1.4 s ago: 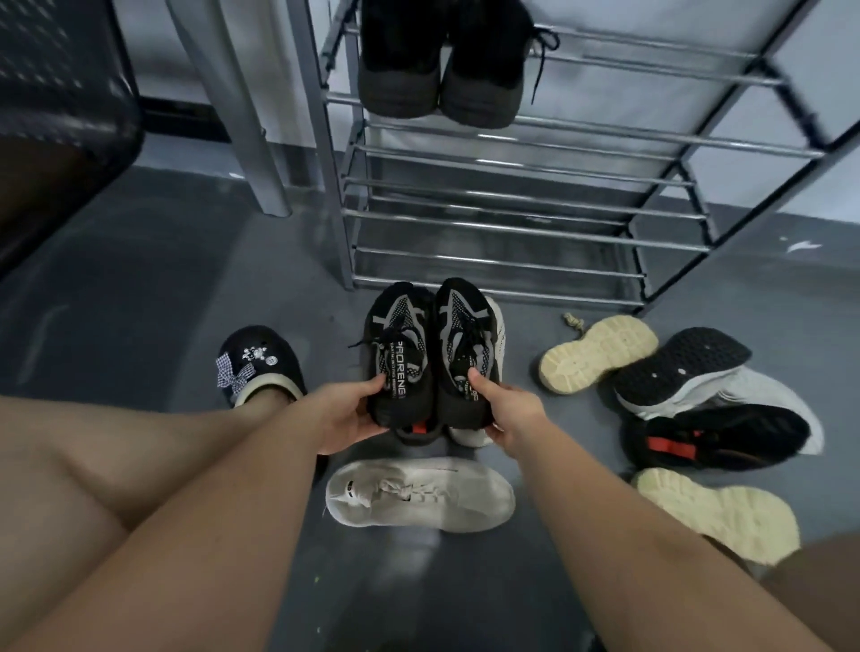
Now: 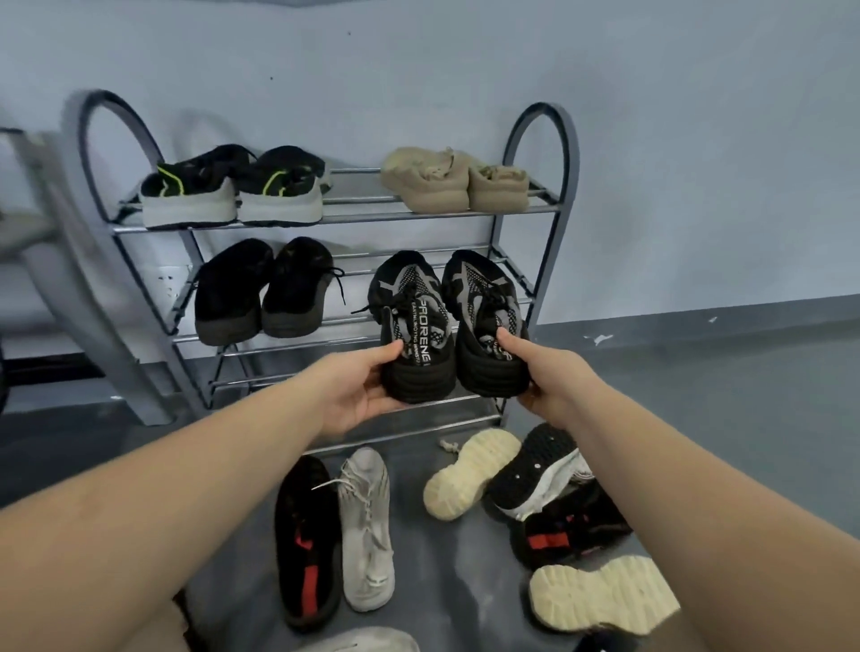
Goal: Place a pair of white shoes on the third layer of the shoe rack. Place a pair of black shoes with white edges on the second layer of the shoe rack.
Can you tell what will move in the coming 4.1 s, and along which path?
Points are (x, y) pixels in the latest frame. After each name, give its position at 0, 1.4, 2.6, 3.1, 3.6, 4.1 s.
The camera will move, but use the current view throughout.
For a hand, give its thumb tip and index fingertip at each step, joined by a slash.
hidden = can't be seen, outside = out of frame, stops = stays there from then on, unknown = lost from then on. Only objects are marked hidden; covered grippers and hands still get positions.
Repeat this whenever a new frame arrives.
black sneaker with white lettering: (413, 325) (428, 293) (429, 276) stops
black sneaker with white lettering: (484, 320) (485, 289) (477, 269) stops
left hand: (405, 347)/(415, 358) (432, 295)/(414, 314) (451, 300)/(409, 276) (438, 357)/(413, 300) (389, 462)/(386, 396) (383, 514)/(386, 453)
right hand: (490, 331)/(498, 349) (493, 289)/(521, 307) (480, 299)/(512, 277) (455, 343)/(485, 298) (416, 462)/(431, 399) (476, 504)/(484, 453)

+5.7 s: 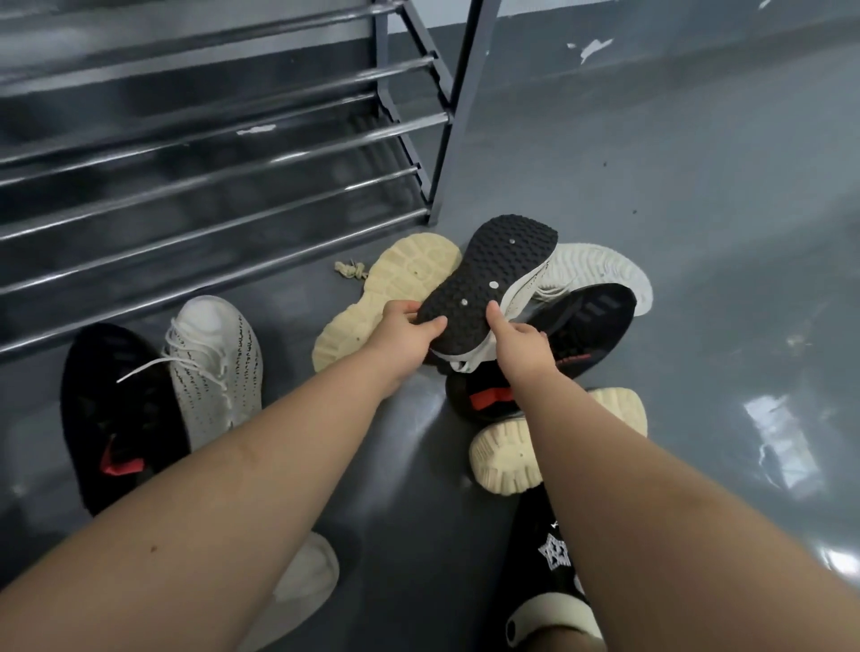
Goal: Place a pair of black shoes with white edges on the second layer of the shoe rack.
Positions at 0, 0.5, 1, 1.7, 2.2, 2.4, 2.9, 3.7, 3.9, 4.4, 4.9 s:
white knit sneaker with green tab: (489, 289) (295, 520) hidden outside outside outside outside (260, 435) (264, 425) (276, 412) (272, 457)
white knit sneaker with green tab: (215, 370) (215, 370) (215, 370) (215, 370) (215, 370) (215, 370) (215, 370) (225, 402) (230, 400) (234, 402) (220, 430)
left hand: (442, 315)/(418, 306) (325, 413)/(335, 386) outside/(128, 548) (53, 599)/(115, 584) (33, 566)/(78, 553) (102, 565)/(130, 544) (216, 577)/(241, 565) (205, 490)/(200, 462) (214, 499)/(219, 479) (256, 471)/(225, 467) (213, 502)/(231, 477)
right hand: (486, 301)/(492, 328) (386, 381)/(366, 381) (81, 543)/(140, 558) (73, 549)/(92, 545) (133, 547)/(126, 554) (174, 533)/(183, 532) (287, 539)/(293, 540) (335, 417)/(346, 405) (326, 427)/(344, 402) (336, 451)/(367, 431) (344, 454)/(353, 447)

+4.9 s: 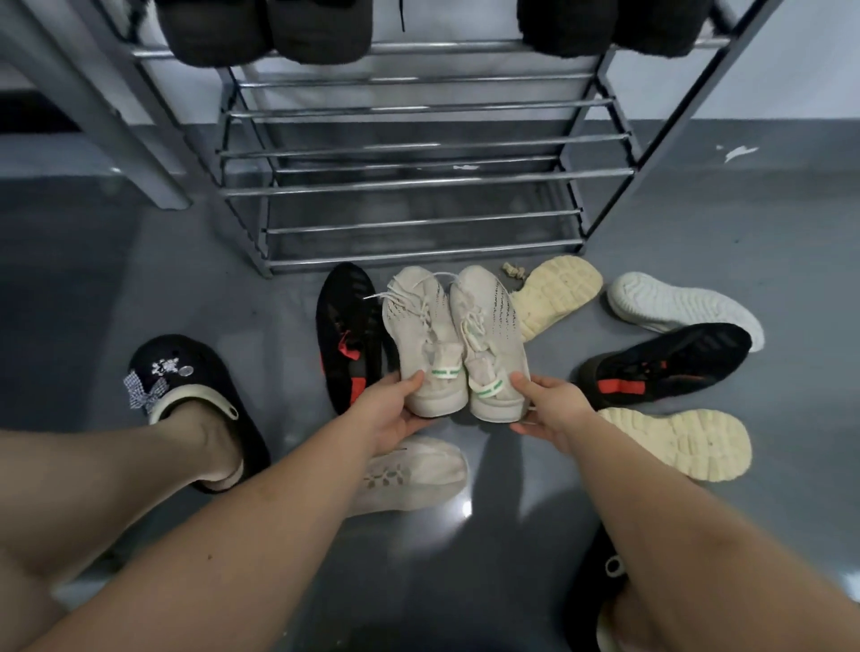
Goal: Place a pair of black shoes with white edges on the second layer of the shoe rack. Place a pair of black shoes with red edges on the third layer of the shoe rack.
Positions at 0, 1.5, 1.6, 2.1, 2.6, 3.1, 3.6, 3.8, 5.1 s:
white knit sneaker with green tab: (489, 343) (393, 167) (387, 163) (363, 161) (344, 155) (339, 132) stops
white knit sneaker with green tab: (425, 340) (287, 161) (286, 155) (278, 144) (267, 145) (263, 134) stops
left hand: (425, 375)/(428, 371) (287, 202)/(296, 198) (279, 188)/(288, 187) (254, 138)/(259, 150) (242, 128)/(228, 142) (332, 216)/(293, 163) (494, 320)/(484, 261) (526, 342)/(521, 282) (607, 358)/(595, 325)
right hand: (510, 375)/(508, 381) (409, 186)/(405, 198) (402, 173)/(398, 186) (372, 150)/(384, 169) (350, 145)/(367, 151) (389, 229)/(420, 180) (574, 328)/(597, 261) (615, 351)/(638, 280) (680, 374)/(690, 332)

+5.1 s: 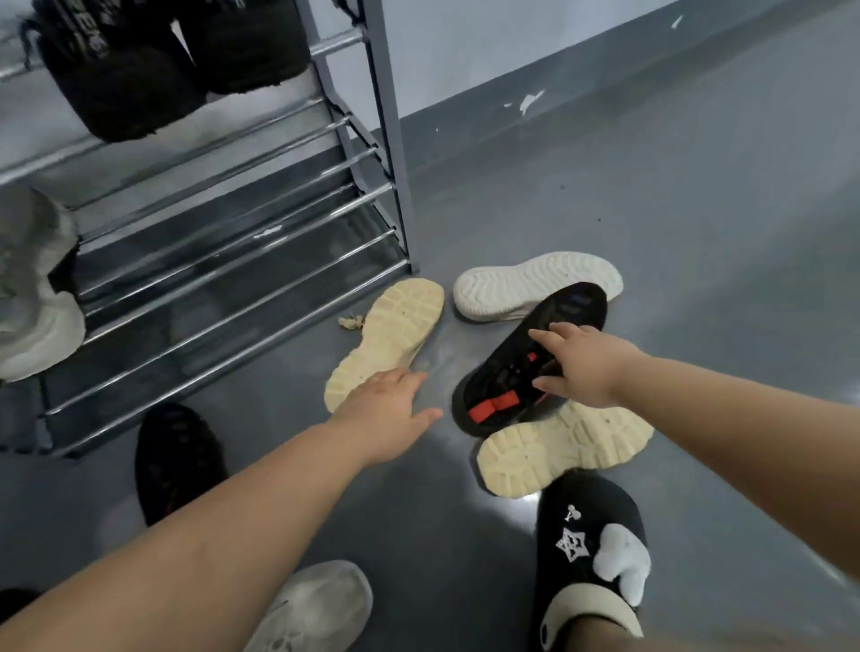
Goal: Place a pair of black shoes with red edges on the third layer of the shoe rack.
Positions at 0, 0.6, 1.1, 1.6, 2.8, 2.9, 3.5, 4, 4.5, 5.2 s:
black sneaker with red stripe: (529, 359) (532, 354) (533, 355) (459, 332) (212, 496) (216, 496) (227, 473) (232, 469) (246, 468) (227, 480)
black sneaker with red stripe: (179, 464) (179, 464) (179, 464) (179, 464) (179, 464) (179, 464) (188, 500) (187, 502) (182, 504) (158, 520)
left hand: (442, 404)/(427, 363) (482, 398)/(469, 386) (479, 391)/(472, 383) (388, 366)/(399, 365) (207, 563)/(218, 572) (213, 563)/(223, 572) (177, 546)/(150, 561) (199, 573)/(208, 566) (206, 575)/(199, 567) (169, 593)/(186, 570)
right hand: (531, 377)/(529, 322) (526, 393)/(539, 354) (532, 390)/(542, 357) (482, 364)/(483, 309) (203, 531)/(285, 436) (215, 533)/(298, 440) (245, 511)/(275, 461) (252, 504)/(285, 455) (257, 522)/(303, 487) (256, 547)/(277, 492)

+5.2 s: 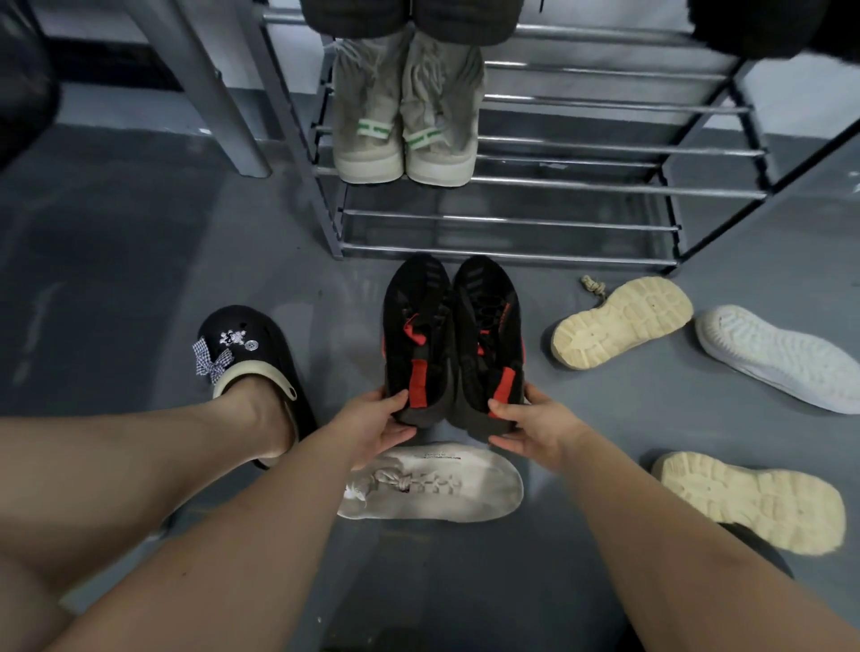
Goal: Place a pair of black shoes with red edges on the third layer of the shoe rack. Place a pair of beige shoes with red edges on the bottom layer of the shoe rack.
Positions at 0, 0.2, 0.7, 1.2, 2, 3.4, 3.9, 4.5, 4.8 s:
black sneaker with red stripe: (486, 345) (503, 356) (657, 346) (800, 234) (757, 155) (728, 140) (732, 153) stops
black sneaker with red stripe: (418, 340) (429, 338) (533, 307) (611, 222) (631, 156) (625, 134) stops
left hand: (411, 395)/(410, 387) (417, 401)/(416, 392) (512, 386)/(507, 374) (600, 295)/(594, 297) (629, 195)/(616, 208) (624, 164)/(599, 156) (615, 238)/(569, 194) (574, 351)/(562, 268) (618, 372)/(617, 283)
right hand: (481, 407)/(493, 377) (495, 420)/(509, 387) (620, 415)/(626, 378) (739, 313)/(738, 312) (732, 218)/(725, 215) (717, 176)/(714, 188) (659, 258)/(737, 204) (636, 399)/(667, 303) (684, 440)/(728, 364)

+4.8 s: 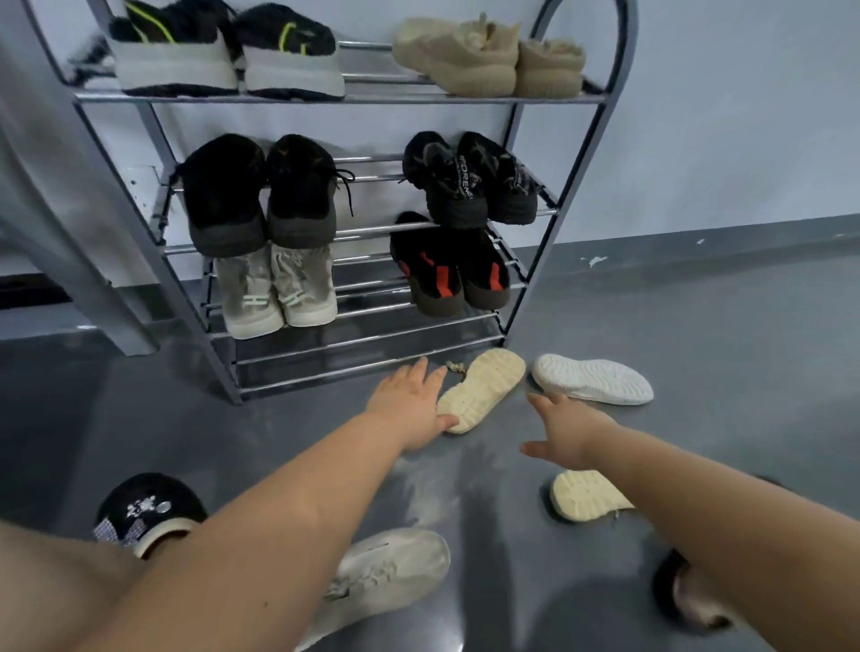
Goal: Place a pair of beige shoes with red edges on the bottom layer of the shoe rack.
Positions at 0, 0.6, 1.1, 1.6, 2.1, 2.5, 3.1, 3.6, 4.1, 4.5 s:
beige chunky sneaker: (481, 390) (481, 390) (481, 390) (482, 389) (488, 391) (492, 385) (458, 411) (475, 438) (422, 445) (407, 439)
left hand: (459, 412)/(443, 358) (464, 429)/(446, 392) (461, 413)/(431, 391) (453, 410)/(443, 412) (457, 411)/(450, 408) (475, 396)/(461, 381) (443, 389)/(436, 377) (462, 440)/(460, 416) (404, 471)/(414, 486) (392, 456)/(396, 464)
right hand: (517, 445)/(527, 388) (516, 423)/(523, 391) (478, 413)/(480, 378) (459, 404)/(458, 371) (463, 410)/(461, 375) (475, 400)/(486, 368) (473, 389)/(504, 364) (474, 427)/(462, 427) (435, 455)/(424, 448) (420, 452)/(418, 446)

